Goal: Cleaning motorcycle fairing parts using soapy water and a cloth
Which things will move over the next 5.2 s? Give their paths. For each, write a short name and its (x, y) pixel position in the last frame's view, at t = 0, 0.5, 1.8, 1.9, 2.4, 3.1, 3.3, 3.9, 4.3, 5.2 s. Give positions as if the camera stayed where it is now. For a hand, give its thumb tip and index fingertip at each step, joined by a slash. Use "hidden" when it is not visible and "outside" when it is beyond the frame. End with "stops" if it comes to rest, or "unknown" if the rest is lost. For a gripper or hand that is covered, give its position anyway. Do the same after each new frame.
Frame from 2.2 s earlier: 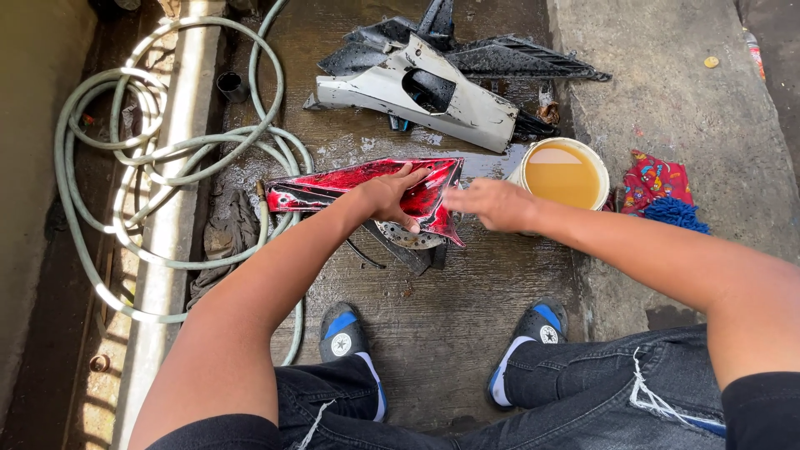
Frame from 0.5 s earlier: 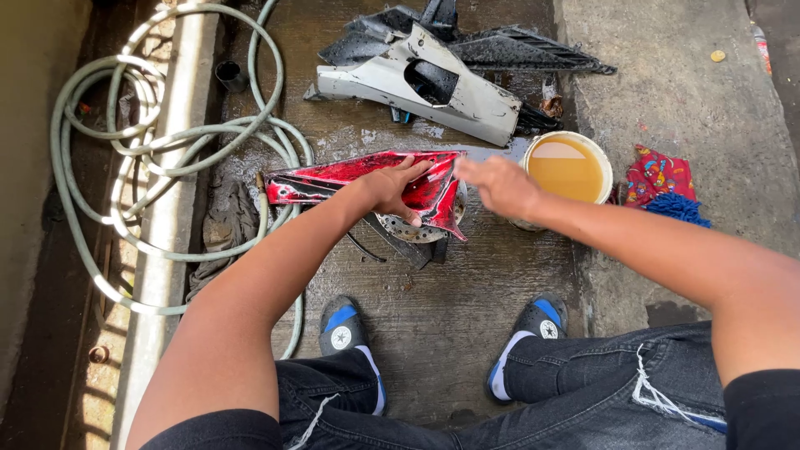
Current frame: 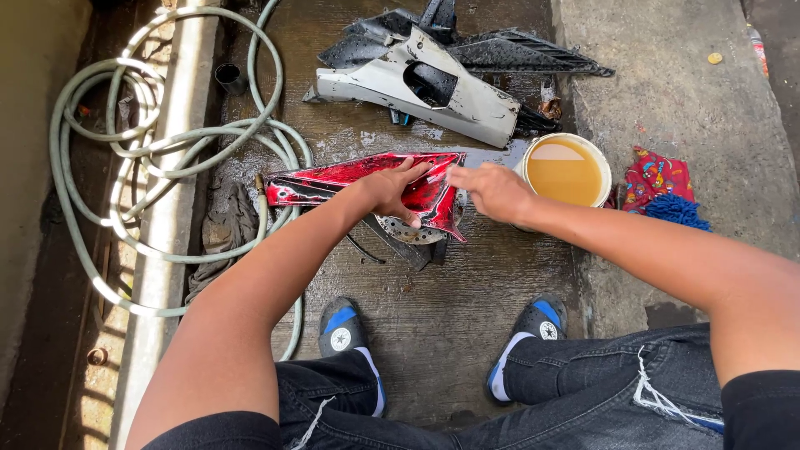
red and black motorcycle fairing panel: (365, 180) (366, 180) (356, 183) (349, 182) (356, 184) stops
right hand: (478, 185)/(446, 178) (468, 210)/(434, 209) (460, 228)/(435, 230) (458, 225)/(433, 230) (467, 228)/(434, 231) (464, 221)/(436, 228) (479, 226)/(449, 235) (471, 218)/(441, 228) (470, 202)/(440, 209) (461, 201)/(428, 207)

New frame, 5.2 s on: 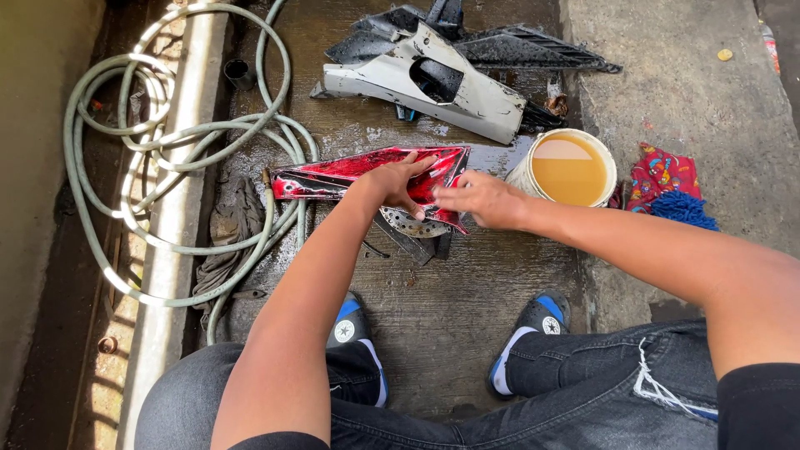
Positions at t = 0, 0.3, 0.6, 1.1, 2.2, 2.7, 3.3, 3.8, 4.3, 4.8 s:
right hand: (470, 195)/(437, 201) (471, 200)/(439, 210) (472, 204)/(442, 216) (485, 182)/(452, 181) (485, 162)/(461, 152) (479, 160)/(452, 152) (485, 156)/(461, 149) (483, 157)/(464, 152) (476, 174)/(448, 170) (462, 200)/(433, 201)

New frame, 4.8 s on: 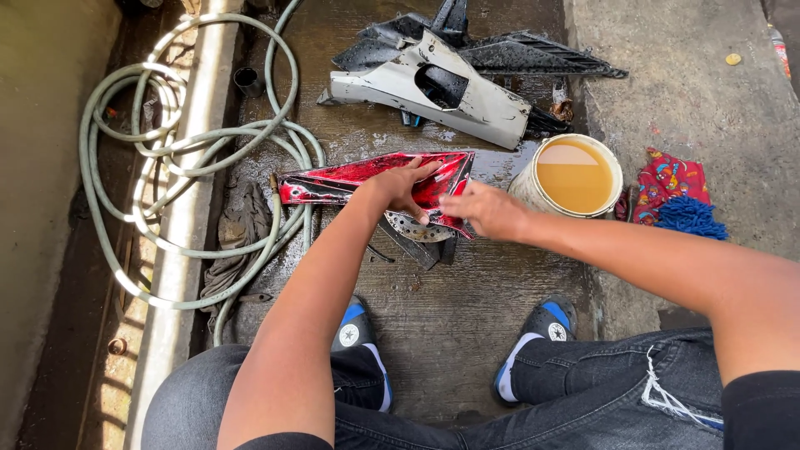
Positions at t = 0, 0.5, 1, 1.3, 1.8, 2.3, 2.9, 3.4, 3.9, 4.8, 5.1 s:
small dark red piece of sandpaper: hidden hidden hidden hidden hidden hidden hidden (484, 157) (439, 154) (422, 190) (419, 190)
left hand: (429, 227)/(440, 163) (430, 226)/(442, 161) (428, 225)/(440, 162) (429, 225)/(441, 161) (429, 225)/(440, 162) (430, 226)/(441, 162) (428, 226)/(441, 162) (446, 214)/(446, 159) (450, 169)/(451, 155) (419, 207)/(422, 181) (415, 214)/(424, 180)
right hand: (468, 206)/(439, 206) (465, 218)/(441, 221) (463, 217)/(442, 224) (462, 221)/(439, 226) (480, 207)/(458, 213) (475, 206)/(453, 213) (468, 196)/(444, 199) (479, 152)/(465, 137) (536, 125)/(533, 129) (451, 176)/(441, 186) (500, 156)/(497, 161)

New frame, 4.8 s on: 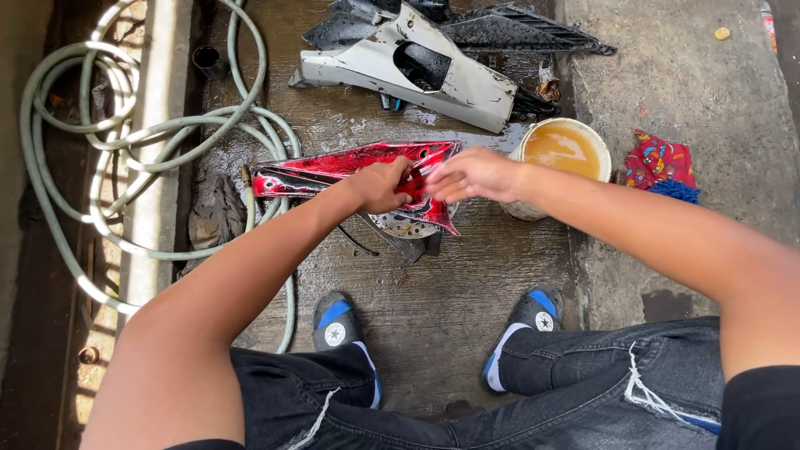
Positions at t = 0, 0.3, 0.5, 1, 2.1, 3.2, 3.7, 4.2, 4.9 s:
small dark red piece of sandpaper: (408, 183) (405, 183) (404, 184) hidden (412, 195) (414, 197) (416, 198) (425, 192) (424, 187)
left hand: (406, 201)/(407, 173) (402, 208)/(410, 172) (401, 208)/(411, 173) (402, 221)/(423, 176) (411, 215)/(427, 186) (412, 219)/(430, 185) (420, 219)/(436, 181) (433, 218)/(446, 174) (423, 203)/(436, 174)
right hand: (437, 169)/(427, 180) (487, 144)/(485, 149) (558, 150)/(555, 157) (486, 138)/(477, 152) (440, 161)/(429, 178) (444, 169)/(441, 182) (553, 149)/(548, 166) (475, 127)/(469, 139) (470, 139)/(461, 156)

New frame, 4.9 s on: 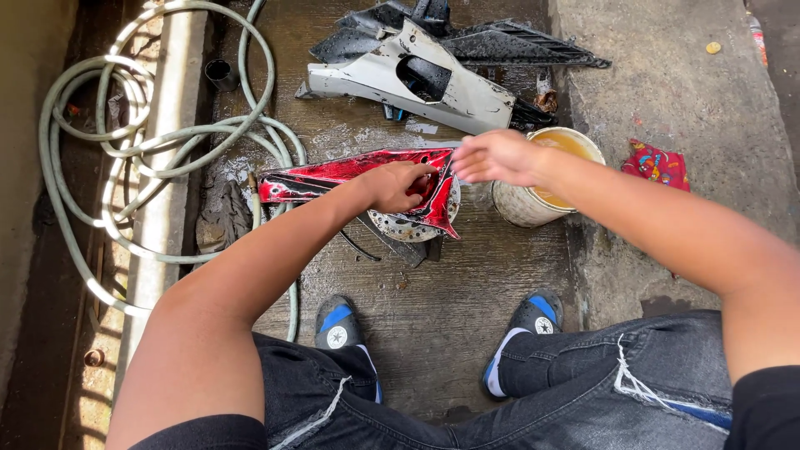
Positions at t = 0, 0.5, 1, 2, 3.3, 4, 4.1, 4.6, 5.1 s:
small dark red piece of sandpaper: (420, 185) (433, 140) (440, 149) hidden hidden hidden hidden hidden hidden
left hand: (420, 200)/(432, 173) (450, 141)/(446, 128) (454, 144)/(438, 126) (421, 220)/(435, 165) stops
right hand: (464, 138)/(456, 155) (447, 166)/(448, 124) (441, 162)/(445, 144) (466, 182)/(435, 177) (446, 212)/(429, 215) (461, 215)/(440, 221) (466, 221)/(446, 228) (471, 184)/(440, 189) (455, 194)/(430, 195)

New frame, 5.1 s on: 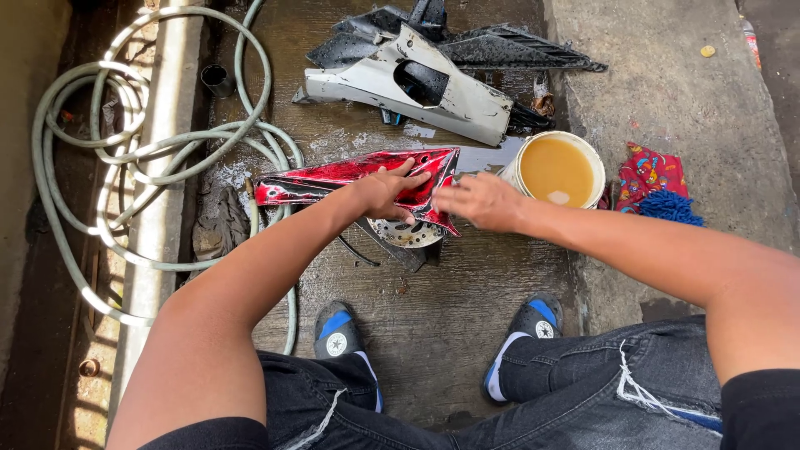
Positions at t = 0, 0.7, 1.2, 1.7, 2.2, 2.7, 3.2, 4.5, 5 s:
right hand: (454, 198)/(429, 199) (458, 206)/(430, 208) (459, 197)/(429, 200) (465, 194)/(436, 196) (467, 186)/(440, 187) (454, 205)/(429, 210) (457, 217)/(434, 225) (459, 201)/(433, 206) (447, 208)/(422, 214)

